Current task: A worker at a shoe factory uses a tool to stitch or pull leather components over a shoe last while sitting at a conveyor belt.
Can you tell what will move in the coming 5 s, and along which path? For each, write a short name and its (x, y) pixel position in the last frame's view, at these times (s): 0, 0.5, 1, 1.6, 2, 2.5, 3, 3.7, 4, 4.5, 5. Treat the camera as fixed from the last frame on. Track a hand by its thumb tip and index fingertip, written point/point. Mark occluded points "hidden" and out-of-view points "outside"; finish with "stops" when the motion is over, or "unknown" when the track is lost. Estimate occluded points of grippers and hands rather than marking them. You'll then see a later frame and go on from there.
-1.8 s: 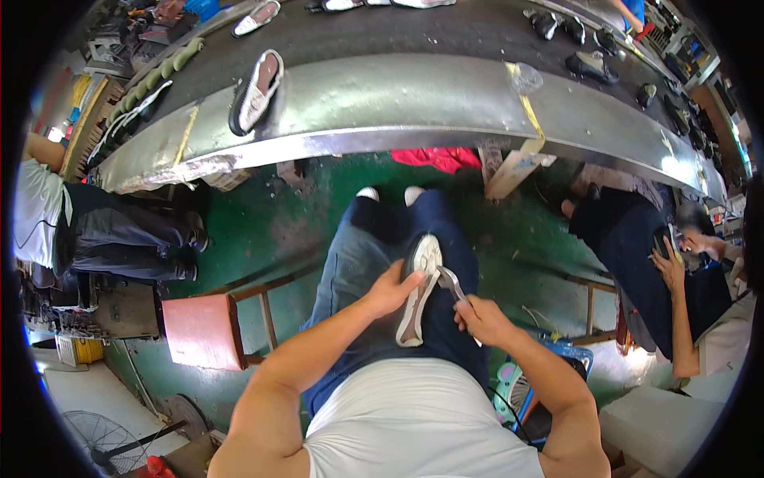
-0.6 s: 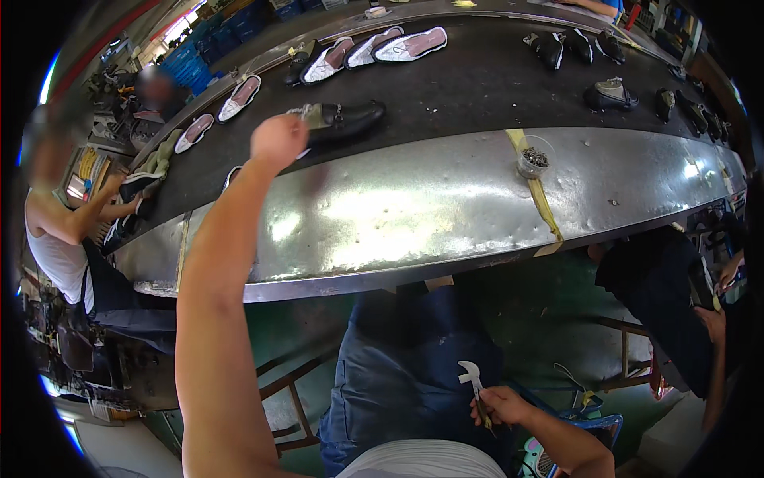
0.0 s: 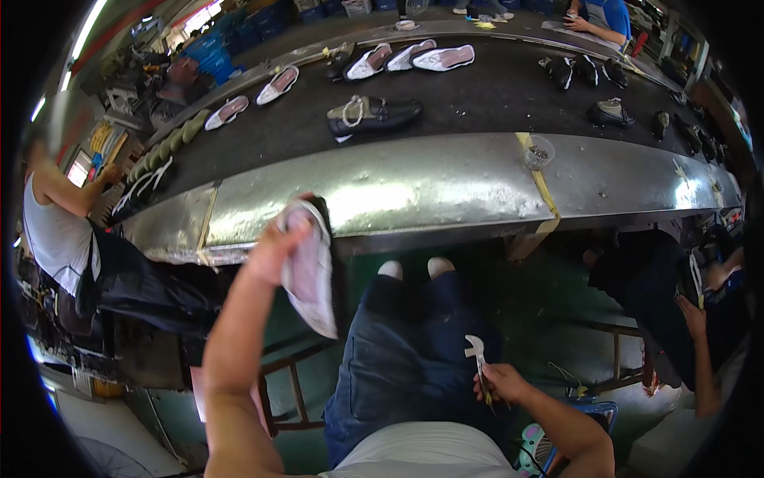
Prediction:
metal lasting pliers: (480, 363) (442, 381) (430, 366) (444, 421) (444, 421) (444, 421) (444, 421) (444, 421) (444, 421) (444, 421) (456, 418)
black loafer on a last: (310, 265) (414, 364) (415, 363) (434, 358) (439, 376) (442, 371) (441, 370) (437, 365) (431, 362) (453, 335) (441, 354)
left hand: (309, 229)/(310, 203) (402, 340)/(406, 315) (402, 340)/(402, 317) (426, 379)/(413, 342) (435, 374)/(423, 339) (415, 343)/(421, 326) (415, 339)/(423, 327) (416, 343)/(424, 330) (415, 353)/(424, 340) (431, 366)/(427, 323) (421, 349)/(423, 356)
right hand: (484, 366)/(475, 381) (454, 403)/(451, 391) (436, 374)/(437, 366) (465, 366)/(446, 380) (450, 363)/(436, 377) (454, 367)/(458, 377) (440, 361)/(430, 352) (431, 394)/(428, 349) (433, 384)/(430, 348) (451, 364)/(459, 313) (482, 426)/(482, 397)

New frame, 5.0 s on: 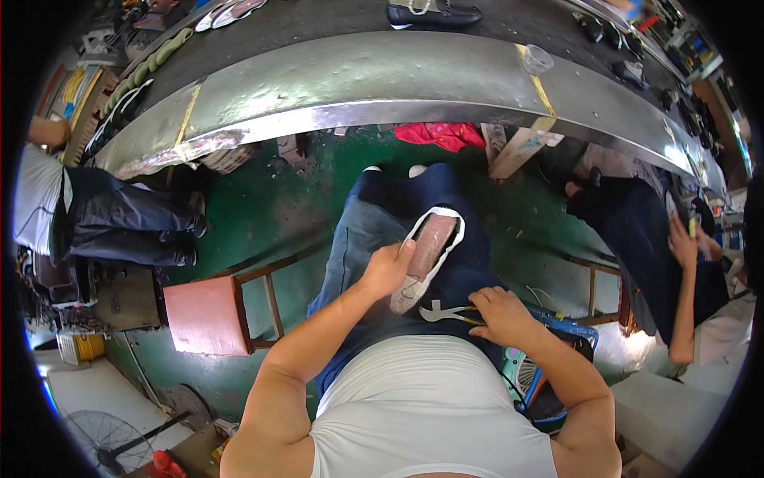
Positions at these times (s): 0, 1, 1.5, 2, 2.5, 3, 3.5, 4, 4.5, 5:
metal lasting pliers: (454, 314) (448, 275) (450, 275) (462, 231) (442, 260) (432, 277) (484, 262) (485, 263) (466, 266) (473, 259)
black loafer on a last: (427, 257) (436, 265) (431, 257) (430, 256) (432, 262) (431, 263) (428, 241) (425, 263) (430, 255) (438, 256)
left hand: (412, 241)/(411, 254) (411, 264)/(425, 252) (404, 250)/(409, 249) (428, 267)/(431, 238) (414, 274)/(401, 255) (416, 291)/(403, 255) (407, 274)/(397, 223) (452, 234)/(435, 209) (418, 249)/(415, 250) (424, 254)/(418, 261)
right hand: (473, 334)/(473, 302) (470, 290)/(473, 277) (458, 298)/(460, 281) (466, 258)/(470, 255) (450, 275)/(461, 276) (442, 294)/(453, 295) (487, 274)/(480, 283) (482, 289)/(480, 285) (468, 291)/(475, 287) (473, 284)/(482, 285)

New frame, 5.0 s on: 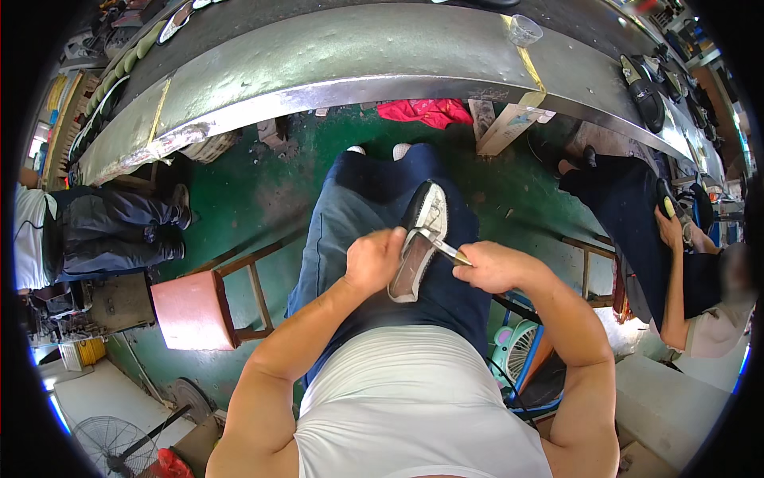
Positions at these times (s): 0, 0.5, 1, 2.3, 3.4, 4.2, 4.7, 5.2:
metal lasting pliers: (448, 250) (435, 254) (445, 256) (428, 269) (465, 229) hidden hidden hidden
black loafer on a last: (417, 241) (411, 239) (415, 236) (419, 237) outside outside stops
left hand: (401, 239)/(395, 247) (407, 238)/(393, 213) (415, 244)/(416, 211) (411, 276)/(391, 229) outside outside outside outside
right hand: (453, 272)/(463, 272) (441, 272)/(447, 266) (449, 273)/(442, 275) (440, 281)/(453, 277) (473, 237)/(460, 251) (471, 194)/(461, 213) (447, 184)/(444, 202) (447, 193)/(444, 211)

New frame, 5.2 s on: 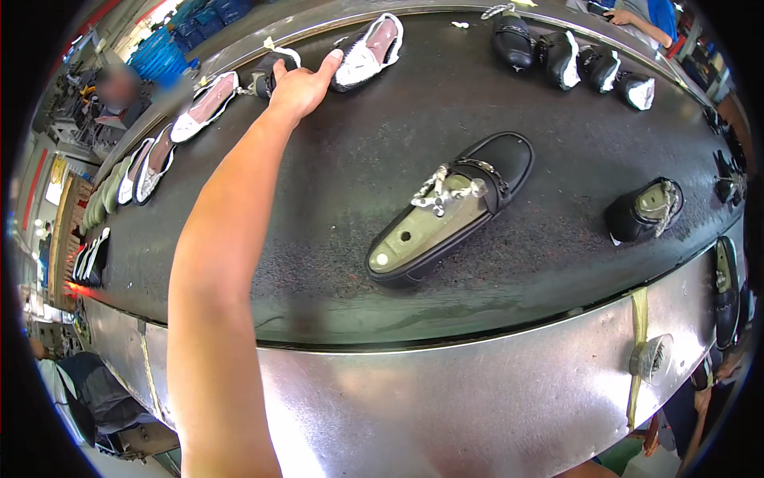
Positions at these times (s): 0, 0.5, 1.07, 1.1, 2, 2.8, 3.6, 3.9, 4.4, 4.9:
metal lasting pliers: hidden (496, 476) outside outside outside outside outside stops
black loafer on a last: (368, 53) (299, 169) outside outside outside outside outside outside outside outside
black loafer on a last: (275, 72) (244, 146) (195, 435) (194, 435) (206, 425) stops
left hand: (336, 64)/(309, 84) (261, 191)/(243, 209) (245, 469)/(215, 448) (252, 465)/(216, 442) outside outside outside outside outside outside
right hand: (498, 431)/(492, 442) (502, 456)/(487, 468) outside outside outside outside outside outside outside outside

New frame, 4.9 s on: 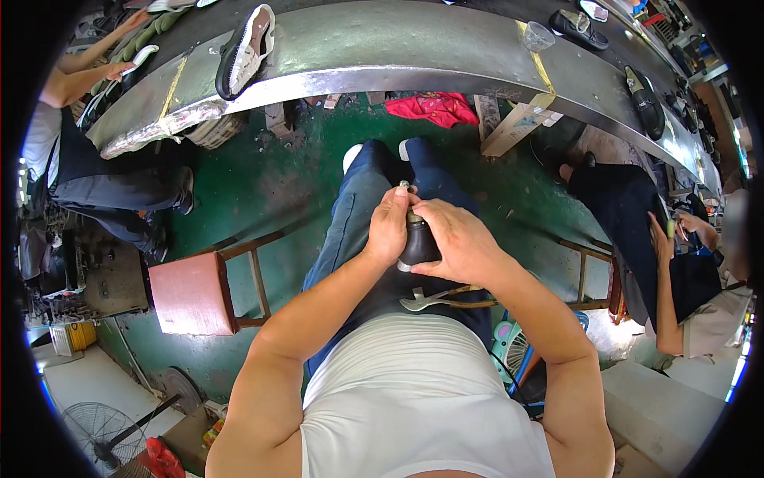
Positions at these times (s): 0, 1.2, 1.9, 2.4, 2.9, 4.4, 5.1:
metal lasting pliers: (437, 299) (438, 308) (471, 282) (444, 267) (446, 270) (440, 249) (477, 259)
black loafer on a last: (417, 237) (428, 184) (421, 232) (431, 236) (426, 229) (426, 236) (422, 221)
left hand: (401, 190)/(422, 203) (427, 198)/(411, 158) (397, 247)/(411, 228) (405, 270)/(396, 225) (396, 228)/(397, 219) (410, 268)/(396, 229) (397, 260)/(397, 202)
right hand: (417, 269)/(418, 210) (456, 312)/(457, 283) (477, 311)/(473, 300) (471, 285)/(464, 260) (462, 289)/(459, 264) (449, 270)/(456, 276) (480, 273)/(472, 276)

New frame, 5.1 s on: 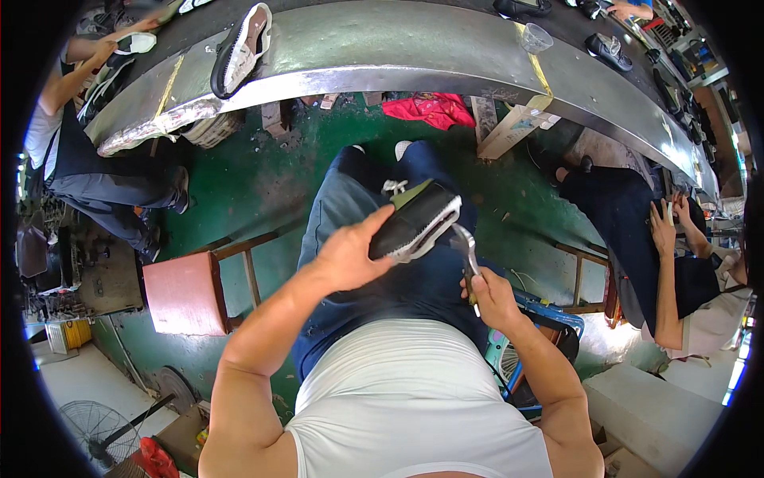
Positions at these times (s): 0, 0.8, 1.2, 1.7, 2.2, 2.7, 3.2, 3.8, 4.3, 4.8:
metal lasting pliers: (470, 262) (469, 262) (446, 252) (415, 242) (446, 238) (428, 214) (433, 263) (442, 229) (449, 216) (460, 216)
black loafer on a last: (415, 222) (415, 227) (418, 234) (401, 236) (413, 231) (412, 235) (409, 233) (414, 229) (413, 231) (384, 164)
left hand: (390, 262)/(391, 203) (421, 163)/(438, 191) (402, 197)/(423, 203) (380, 203)/(403, 211) (418, 207)/(408, 200) (421, 218)/(407, 205) (420, 217)/(409, 204) (413, 252)/(391, 211) (411, 203)/(408, 199) (374, 129)/(385, 126)
right hand: (474, 276)/(466, 279) (469, 292)/(469, 282) (455, 278)/(457, 246) (422, 262)/(432, 261) (452, 262)/(445, 266) (435, 226)/(451, 230) (447, 278)/(453, 269) (445, 257)/(453, 263) (451, 212)/(448, 232) (465, 220)/(448, 234)

